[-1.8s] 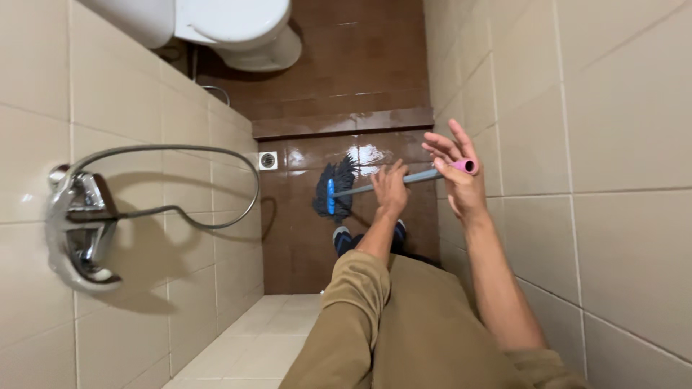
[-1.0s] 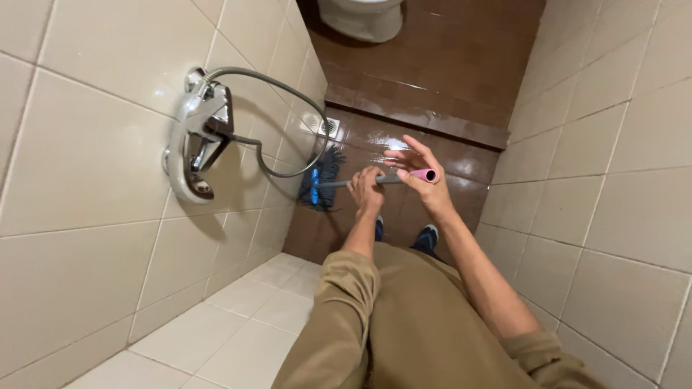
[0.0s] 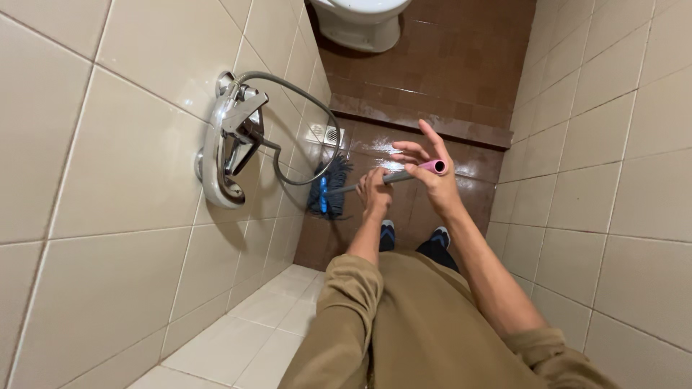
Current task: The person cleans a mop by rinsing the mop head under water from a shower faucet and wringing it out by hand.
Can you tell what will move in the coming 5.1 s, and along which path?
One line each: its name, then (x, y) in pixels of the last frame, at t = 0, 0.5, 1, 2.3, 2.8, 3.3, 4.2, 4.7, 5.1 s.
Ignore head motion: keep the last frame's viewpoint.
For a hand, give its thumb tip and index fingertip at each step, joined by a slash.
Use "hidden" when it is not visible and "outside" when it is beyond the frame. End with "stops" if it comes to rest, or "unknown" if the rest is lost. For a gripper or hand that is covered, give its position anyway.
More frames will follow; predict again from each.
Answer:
string mop with grey handle: (348, 189) (350, 190) (362, 193) (583, 213) (608, 217) (621, 214) (534, 212) (447, 202) (393, 196)
left hand: (388, 180)/(388, 175) (388, 183)/(390, 178) (403, 186)/(404, 179) (601, 221)/(611, 205) (623, 223)/(618, 204) (633, 217)/(634, 203) (556, 222)/(570, 210) (474, 210)/(480, 183) (419, 198)/(425, 176)
right hand: (407, 167)/(421, 121) (408, 172)/(428, 124) (444, 183)/(460, 131) outside outside outside outside (561, 194)/(567, 159) (482, 178)/(480, 148)

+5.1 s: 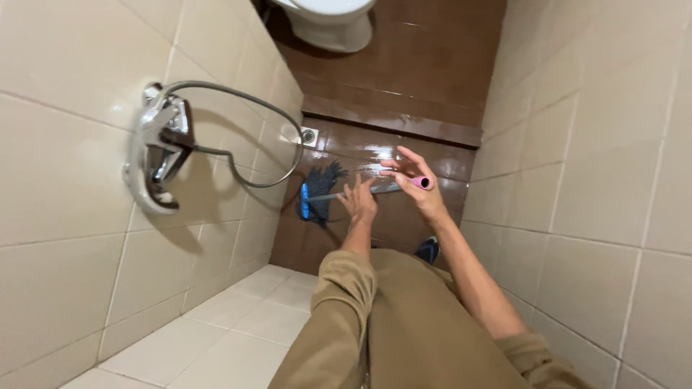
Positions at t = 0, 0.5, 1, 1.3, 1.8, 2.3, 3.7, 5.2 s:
string mop with grey handle: (332, 196) (301, 198) (294, 198) (295, 198) (296, 200) (297, 198) (439, 185) (549, 205)
left hand: (367, 197)/(373, 176) (343, 188)/(345, 175) (340, 186)/(337, 172) (336, 185)/(338, 174) (336, 187)/(340, 177) (337, 185)/(340, 177) (480, 177)/(482, 170) (576, 217)/(574, 207)
right hand: (398, 176)/(399, 148) (346, 164)/(346, 138) (334, 161)/(333, 135) (332, 161)/(329, 136) (333, 164)/(330, 139) (337, 171)/(334, 147) (540, 164)/(565, 116) (639, 213)/(666, 178)

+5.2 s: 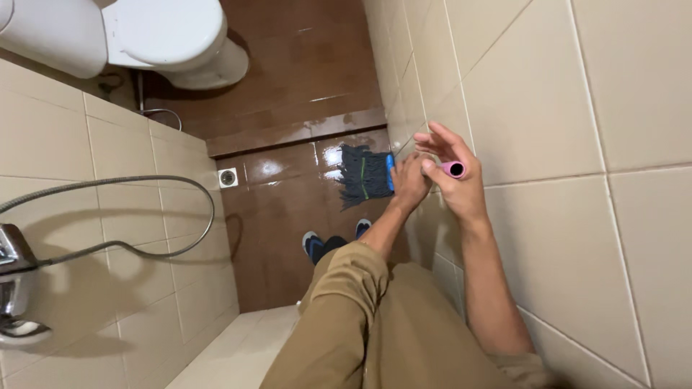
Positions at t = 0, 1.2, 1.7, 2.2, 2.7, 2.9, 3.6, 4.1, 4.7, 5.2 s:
string mop with grey handle: (390, 173) (312, 197) (237, 216) (191, 229) (171, 229) (162, 232) (146, 241) (172, 232) (212, 220) (260, 195)
left hand: (434, 169)/(432, 160) (358, 197)/(364, 181) (288, 205)/(292, 193) (245, 209)/(251, 197) (233, 206)/(230, 192) (223, 205)/(220, 193) (197, 209)/(204, 202) (227, 208)/(226, 197) (267, 184)/(267, 178) (314, 161)/(313, 157)
right hand: (424, 163)/(431, 126) (376, 186)/(383, 150) (281, 200)/(279, 169) (215, 205)/(212, 176) (175, 197)/(175, 159) (158, 202)/(155, 165) (136, 211)/(130, 183) (172, 205)/(167, 180) (215, 186)/(201, 149) (275, 169)/(261, 122)

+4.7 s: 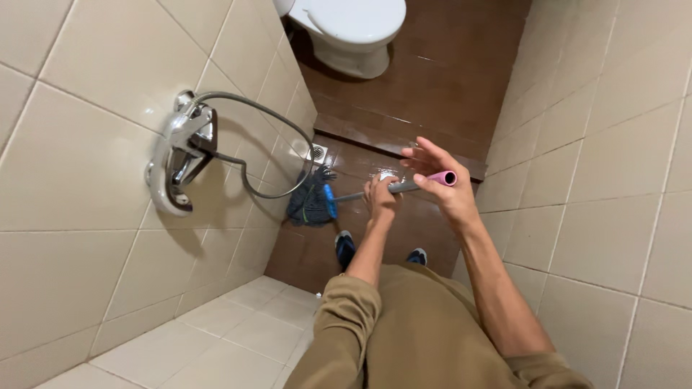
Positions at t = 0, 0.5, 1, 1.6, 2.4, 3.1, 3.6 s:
string mop with grey handle: (354, 197) (417, 199) (492, 210) (533, 220) (509, 225) (436, 213) (367, 197)
left hand: (397, 186)/(398, 180) (458, 190)/(457, 185) (526, 217)/(524, 208) (553, 242)/(547, 230) (534, 232)/(545, 224) (467, 225)/(472, 212) (398, 203)/(406, 192)
right hand: (417, 179)/(420, 140) (497, 196)/(506, 149) (566, 221)/(584, 176) (587, 245)/(591, 214) (615, 230)/(629, 205) (532, 217)/(539, 192) (439, 190)/(461, 151)

